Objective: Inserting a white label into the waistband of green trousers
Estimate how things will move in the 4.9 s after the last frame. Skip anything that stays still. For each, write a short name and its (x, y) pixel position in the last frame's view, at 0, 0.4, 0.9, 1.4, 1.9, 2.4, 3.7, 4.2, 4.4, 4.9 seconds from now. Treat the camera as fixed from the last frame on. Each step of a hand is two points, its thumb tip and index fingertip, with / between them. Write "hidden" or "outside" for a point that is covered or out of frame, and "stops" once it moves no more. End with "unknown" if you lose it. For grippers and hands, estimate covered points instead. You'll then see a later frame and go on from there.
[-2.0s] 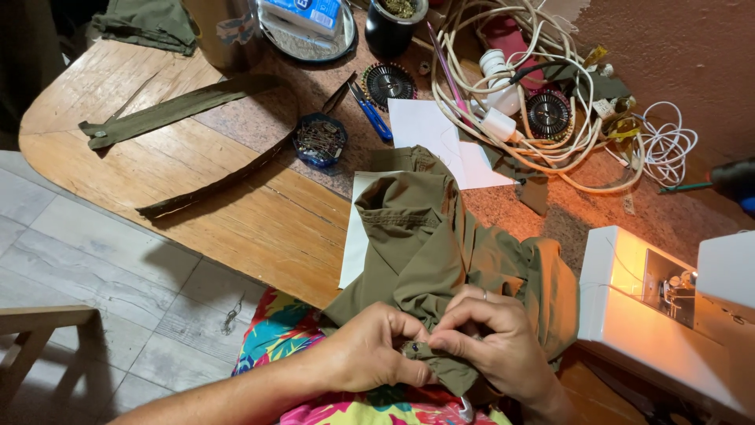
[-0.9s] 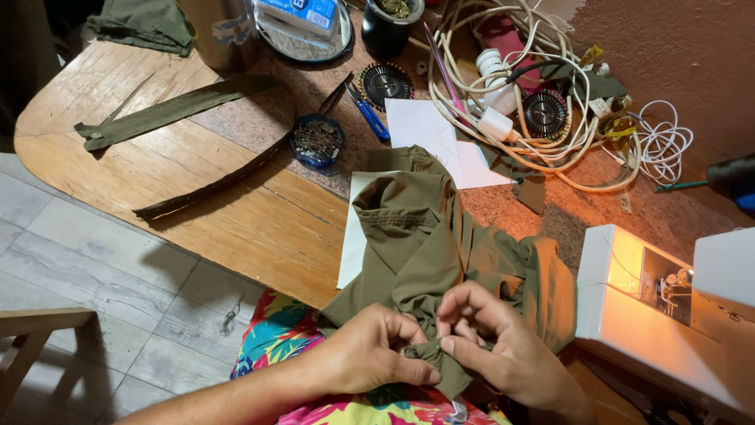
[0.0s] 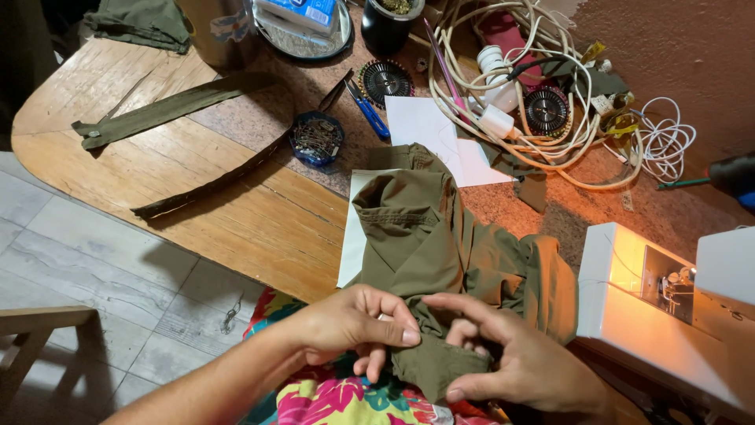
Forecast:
olive green trousers: (453, 269) (453, 269) (453, 270) (437, 271) (419, 280) (419, 280) (413, 278) (420, 283) (433, 269) (429, 276)
white fabric label: (442, 414) (448, 410) (396, 410) hidden hidden hidden hidden (387, 396) (390, 402) (386, 403)
yellow-headed sewing pin: hidden hidden hidden hidden hidden hidden (310, 129) (334, 199) (344, 232) (377, 331)
left hand: (417, 340)/(411, 340) (408, 340)/(402, 340) (376, 377)/(375, 368) (370, 366)/(378, 361) (365, 359)/(374, 351) (367, 357)/(375, 351) (367, 355)/(373, 355) (365, 355)/(372, 353) (362, 365)/(381, 358) (353, 382)/(380, 357)
right hand: (446, 393)/(424, 307) (457, 370)/(438, 332) (430, 362)/(431, 362) (436, 345)/(443, 334) (322, 143)/(319, 141) (307, 151)/(308, 149) (312, 130)/(313, 123) (379, 223)/(379, 224) (415, 332)/(417, 323) (386, 343)/(391, 334)

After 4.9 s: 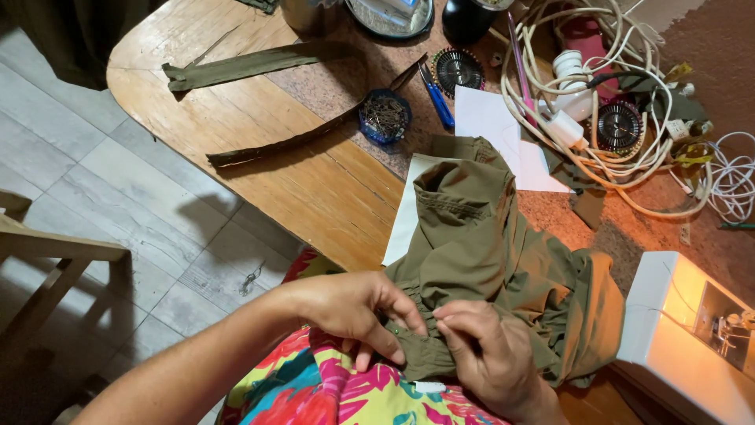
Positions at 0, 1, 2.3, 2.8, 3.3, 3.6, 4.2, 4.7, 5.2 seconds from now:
white fabric label: (429, 386) (444, 394) (449, 391) (450, 394) (450, 397) (449, 396) (450, 398) (454, 393) (457, 403)
yellow-headed sewing pin: (434, 314) (443, 336) (449, 317) (452, 331) (452, 336) (450, 330) (450, 326) (459, 321) (456, 335)
left hand: (400, 359)/(425, 341) (433, 362)/(432, 360) (447, 355)/(444, 347) (437, 361)/(433, 355) (440, 368)/(436, 358) (438, 366)/(434, 357) (446, 365)/(434, 355) (455, 354)/(446, 351) (454, 371)/(449, 367)
right hand: (441, 327)/(448, 319) (457, 339)/(466, 335) (457, 317)/(455, 315) (455, 335)/(461, 331) (454, 341)/(457, 336) (452, 325)/(455, 331) (456, 327)/(459, 324) (451, 368)/(473, 368) (468, 404)/(458, 350)

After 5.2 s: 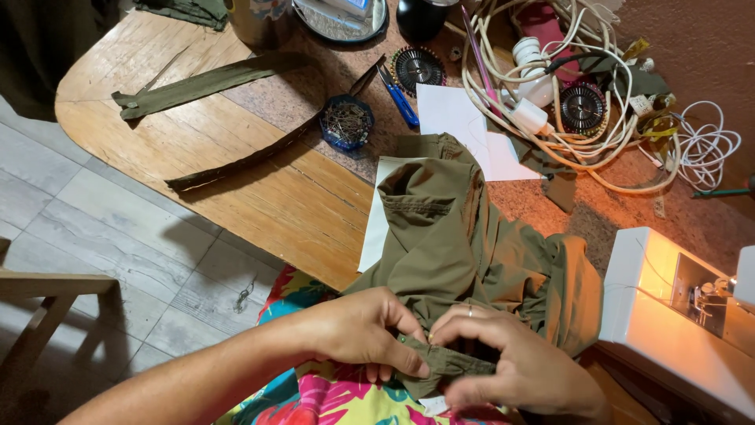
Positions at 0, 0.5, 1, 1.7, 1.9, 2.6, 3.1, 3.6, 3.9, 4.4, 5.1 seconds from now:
white fabric label: (434, 405) (436, 409) (434, 407) (430, 408) (430, 408) (434, 402) (440, 400) (465, 402) (466, 398) (450, 409) (450, 321)
left hand: (429, 373)/(425, 369) (430, 389)/(426, 379) (422, 388)/(408, 374) (416, 392)/(388, 369) (416, 392)/(391, 372) (416, 369)/(412, 367) (428, 360)/(421, 353) (428, 366)/(426, 364) (429, 375)/(418, 369) (428, 380)/(410, 366) (427, 344)/(437, 330)
right hand: (442, 405)/(433, 351) (428, 338)/(430, 344) (428, 337)/(434, 338) (424, 349)/(434, 349) (424, 353)/(435, 351) (418, 370)/(428, 360) (437, 389)/(443, 361) (441, 361)/(461, 366) (452, 350)/(454, 362) (467, 374)/(458, 355) (473, 384)/(475, 358)

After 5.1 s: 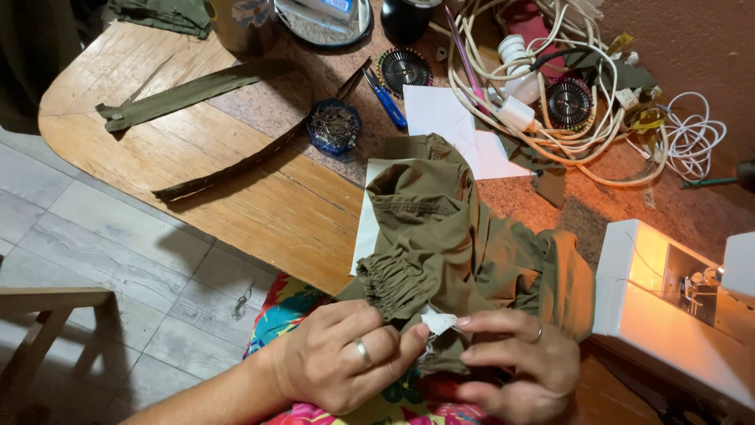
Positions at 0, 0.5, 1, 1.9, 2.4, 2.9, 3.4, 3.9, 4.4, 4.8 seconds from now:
white fabric label: (438, 321) (427, 327) (431, 324) (431, 318) (435, 311) (434, 297) (422, 381) (429, 385) stops
left hand: (415, 345)/(424, 330) (412, 370)/(411, 364) (413, 366)/(409, 361) (414, 367)/(413, 356) (415, 362)/(412, 350) (413, 333)/(419, 320) (413, 356)/(413, 343) (421, 361)/(417, 348) stops
right hand: (463, 383)/(465, 357) (435, 344)/(431, 328) (452, 336)/(439, 326) (444, 308)/(439, 303) (476, 285)/(483, 274) (438, 386)/(454, 307) (448, 323)/(442, 293) (428, 325)/(415, 304) (426, 321)/(417, 305) (431, 326)/(420, 298)

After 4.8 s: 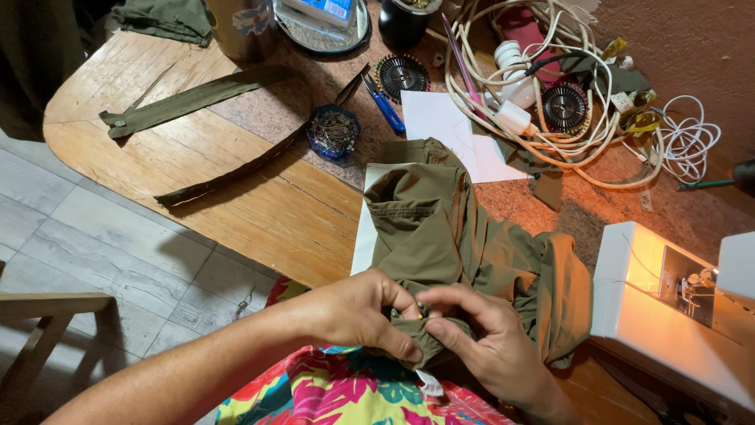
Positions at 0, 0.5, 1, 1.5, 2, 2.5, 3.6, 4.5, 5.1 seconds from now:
white fabric label: (429, 384) (422, 393) (423, 395) (417, 402) (382, 388) (382, 388) (389, 352) stops
yellow-headed sewing pin: (423, 314) (426, 336) (420, 337) (409, 345) (357, 333) hidden hidden hidden hidden
left hand: (420, 359)/(418, 347) (419, 337)/(419, 333) (404, 354)/(410, 341) (394, 384)/(383, 361) (348, 353)/(356, 354) (375, 353)/(373, 343) (384, 336)/(367, 330) (395, 333)/(397, 316) (392, 338)/(389, 322)
right hand: (430, 326)/(419, 299) (421, 366)/(415, 293) (430, 338)/(418, 290) (422, 342)/(405, 298) (425, 360)/(427, 350) (459, 350)/(461, 336) (526, 266)/(505, 250) (413, 306)/(413, 313) (398, 285)/(396, 294)

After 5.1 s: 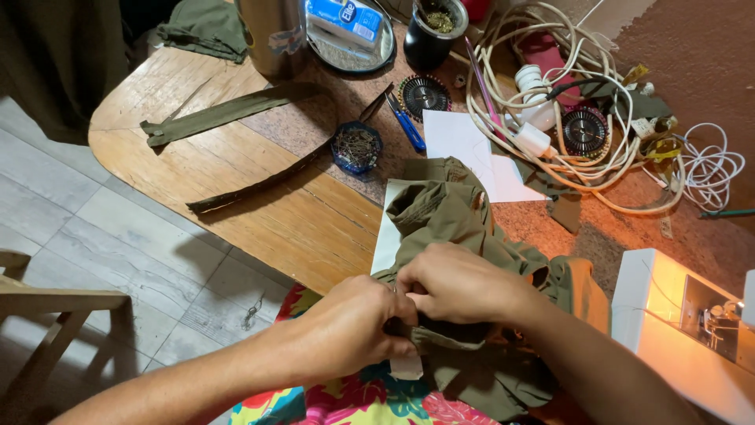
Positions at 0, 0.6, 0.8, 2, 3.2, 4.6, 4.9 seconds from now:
olive green trousers: (474, 289) (467, 295) (464, 294) (473, 296) (476, 285) (456, 284) (460, 283)
small sewing pin: hidden hidden hidden hidden (402, 291) (396, 316) (403, 309)
left hand: (407, 353)/(405, 337) (396, 350)/(390, 345) (391, 349)/(385, 341) (394, 347)/(391, 341) (409, 314)/(374, 324) (385, 363)/(376, 346) (383, 364)/(379, 348)
right hand: (414, 301)/(412, 309) (378, 176)/(370, 157) (373, 169)/(376, 162) (413, 304)/(423, 302) (400, 294)/(404, 292) (411, 315)/(415, 312) (413, 313)/(417, 299)

